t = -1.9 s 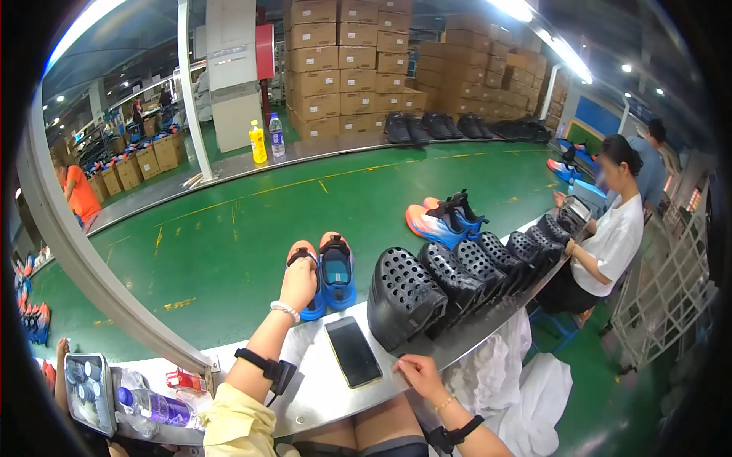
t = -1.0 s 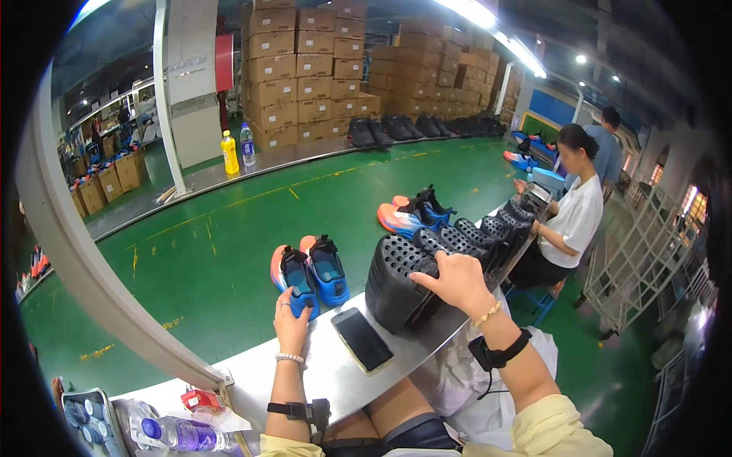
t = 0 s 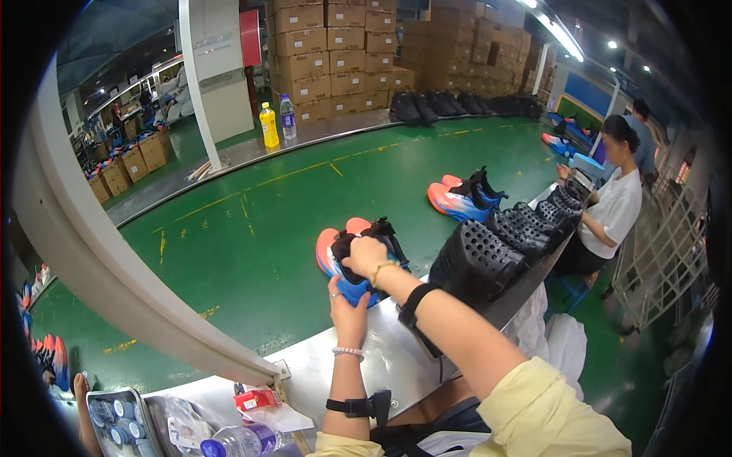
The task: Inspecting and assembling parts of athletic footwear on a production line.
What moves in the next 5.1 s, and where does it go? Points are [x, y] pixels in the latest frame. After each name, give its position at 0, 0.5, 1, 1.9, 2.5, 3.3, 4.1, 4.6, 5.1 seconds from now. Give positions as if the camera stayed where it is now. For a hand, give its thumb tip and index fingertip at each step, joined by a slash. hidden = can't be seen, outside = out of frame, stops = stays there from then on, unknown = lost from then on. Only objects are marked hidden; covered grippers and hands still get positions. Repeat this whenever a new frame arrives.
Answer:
blue and coral sneaker: [340, 270] [338, 262] [353, 265] [336, 276] [327, 278] [306, 281] stops
blue and coral sneaker: [381, 242] [381, 242] [381, 242] [381, 242] [381, 242] [355, 266] [346, 272] [334, 267] [325, 272]
black perforated shoe insert: [521, 233] [521, 233] [521, 233] [518, 230] [521, 232] [412, 253] [351, 263] [334, 259] hidden
left hand: [368, 295]/[340, 277] [367, 297]/[355, 285] [359, 300]/[343, 286] [323, 280]/[306, 262] [317, 285]/[303, 265] [381, 297]/[362, 278] [368, 301]/[356, 287] [363, 302]/[348, 288] [355, 306]/[342, 296]
right hand: [345, 262]/[356, 253] [339, 252]/[343, 253] [510, 318]/[505, 304] [513, 260]/[523, 236] [522, 250]/[533, 236] [418, 258]/[431, 245] [334, 256]/[356, 252] [343, 264]/[346, 265] [330, 276]/[335, 273]

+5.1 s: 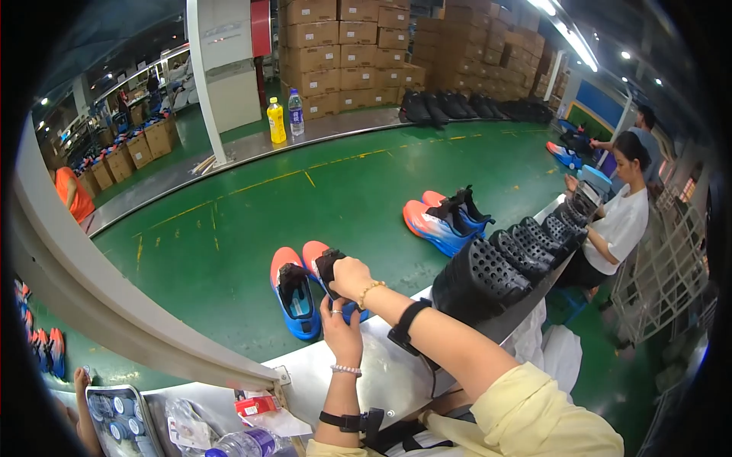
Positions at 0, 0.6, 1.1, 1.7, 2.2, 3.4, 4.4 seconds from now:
blue and coral sneaker: [328, 275] [324, 271] [350, 287] stops
left hand: [356, 312]/[344, 300] [334, 306]/[327, 295] [430, 274]/[427, 265] [430, 262]/[426, 253] [415, 297]/[410, 288] [391, 305]/[368, 309] [398, 450]/[399, 440]
right hand: [333, 278]/[338, 276] [326, 278]/[333, 278] [498, 455]/[497, 454] outside outside outside [489, 404]/[484, 412]

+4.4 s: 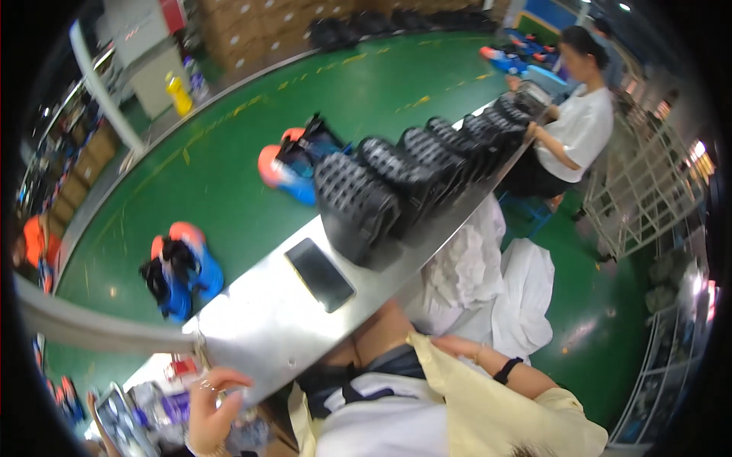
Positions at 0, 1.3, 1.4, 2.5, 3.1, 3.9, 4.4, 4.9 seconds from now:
blue and coral sneaker: [288, 174] [288, 174] [288, 174] [249, 208] [241, 213] [235, 216] [239, 218] [241, 224]
black perforated shoe insert: [353, 194] [353, 194] [353, 194] [350, 183] [262, 207] [243, 201] hidden hidden
left hand: [244, 421]/[250, 410] [267, 253]/[266, 239] [272, 236]/[271, 221] [273, 200]/[256, 177] [276, 237]/[242, 224] [272, 244]/[255, 231] [241, 245]/[235, 233] [238, 230]/[226, 208]
right hand: [430, 344]/[429, 352] [408, 306]/[399, 302] [414, 297]/[405, 294] [362, 202]/[399, 189] [255, 196]/[274, 176] [243, 204]/[247, 204] [258, 251]/[244, 223] [411, 169]/[417, 152]

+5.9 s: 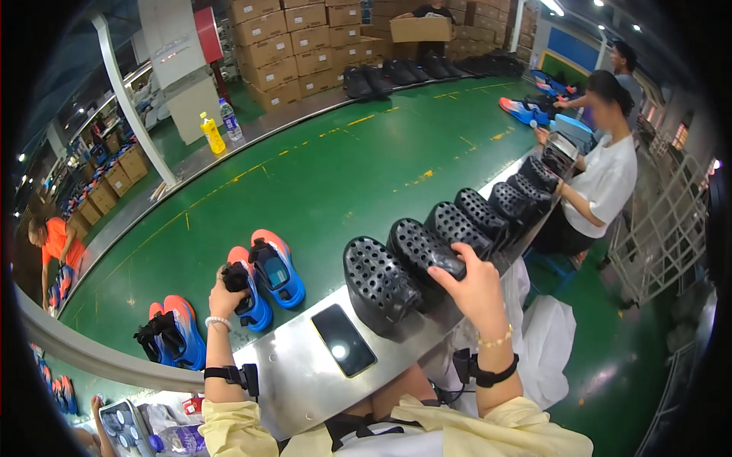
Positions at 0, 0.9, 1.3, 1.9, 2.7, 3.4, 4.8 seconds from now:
blue and coral sneaker: [247, 290] [211, 312] stops
blue and coral sneaker: [277, 268] [262, 278] [256, 283] [249, 274] [244, 264] [236, 259] [249, 309]
black perforated shoe insert: [426, 249] [266, 278] [267, 269] [269, 260] hidden hidden hidden
left hand: [247, 294]/[224, 270] [294, 306]/[278, 288] [290, 303]/[275, 291] [290, 307]/[272, 293] [282, 303]/[268, 291] [278, 305]/[256, 287] [263, 310]/[241, 296]
right hand: [434, 269]/[457, 248] [269, 285]/[286, 268] [257, 282]/[275, 272] [270, 267]/[273, 268] [248, 272]/[259, 273] [251, 267]/[256, 269] [279, 324]/[272, 332]

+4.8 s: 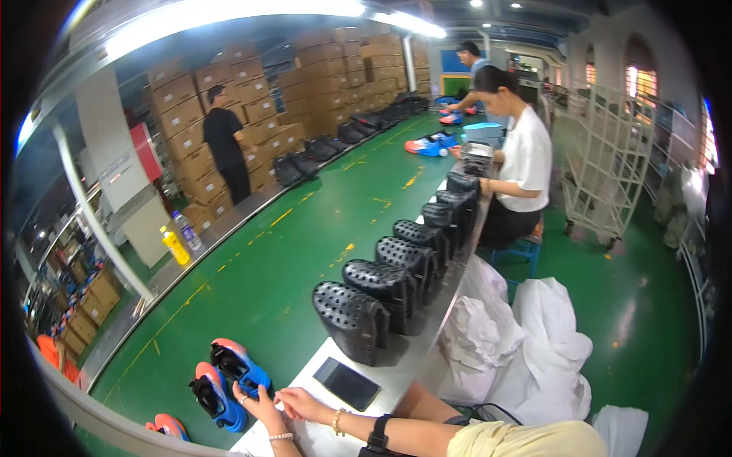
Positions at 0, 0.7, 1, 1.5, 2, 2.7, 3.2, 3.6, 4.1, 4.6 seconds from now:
blue and coral sneaker: [240, 367] [187, 373] stops
left hand: [261, 387]/[237, 380] [258, 387]/[264, 388] [264, 383]/[282, 384] [283, 380]/[291, 381] [281, 381]/[289, 380] [280, 380]/[291, 382] [281, 379]/[289, 378] stops
right hand: [278, 392]/[275, 403] [288, 405]/[288, 412] [288, 402]/[295, 413] [296, 390]/[293, 393] [292, 396]/[292, 399] [292, 397]/[291, 397] [298, 392]/[289, 387] [296, 392]/[290, 387] [297, 391]/[289, 392] [297, 388]/[294, 397]

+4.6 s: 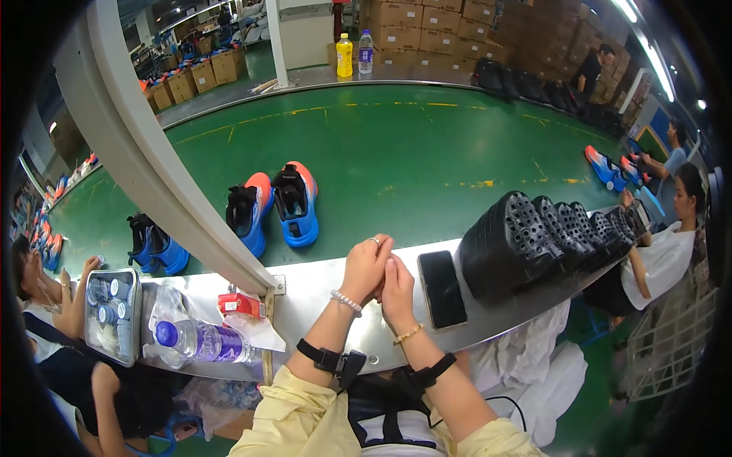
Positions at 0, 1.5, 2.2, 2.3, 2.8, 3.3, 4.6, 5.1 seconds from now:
left hand: [389, 242]/[389, 241] [404, 378]/[418, 363] [416, 297]/[411, 298] [421, 285]/[412, 289] [437, 308]/[433, 293] [434, 302]/[438, 291] [456, 320]/[458, 309] [450, 324]/[456, 315]
right hand: [391, 259]/[379, 265] [408, 365]/[448, 368] [573, 324]/[468, 263] [568, 317]/[473, 257] [573, 365]/[447, 285] [470, 427]/[447, 286] [568, 372]/[453, 266] [483, 420]/[468, 269]

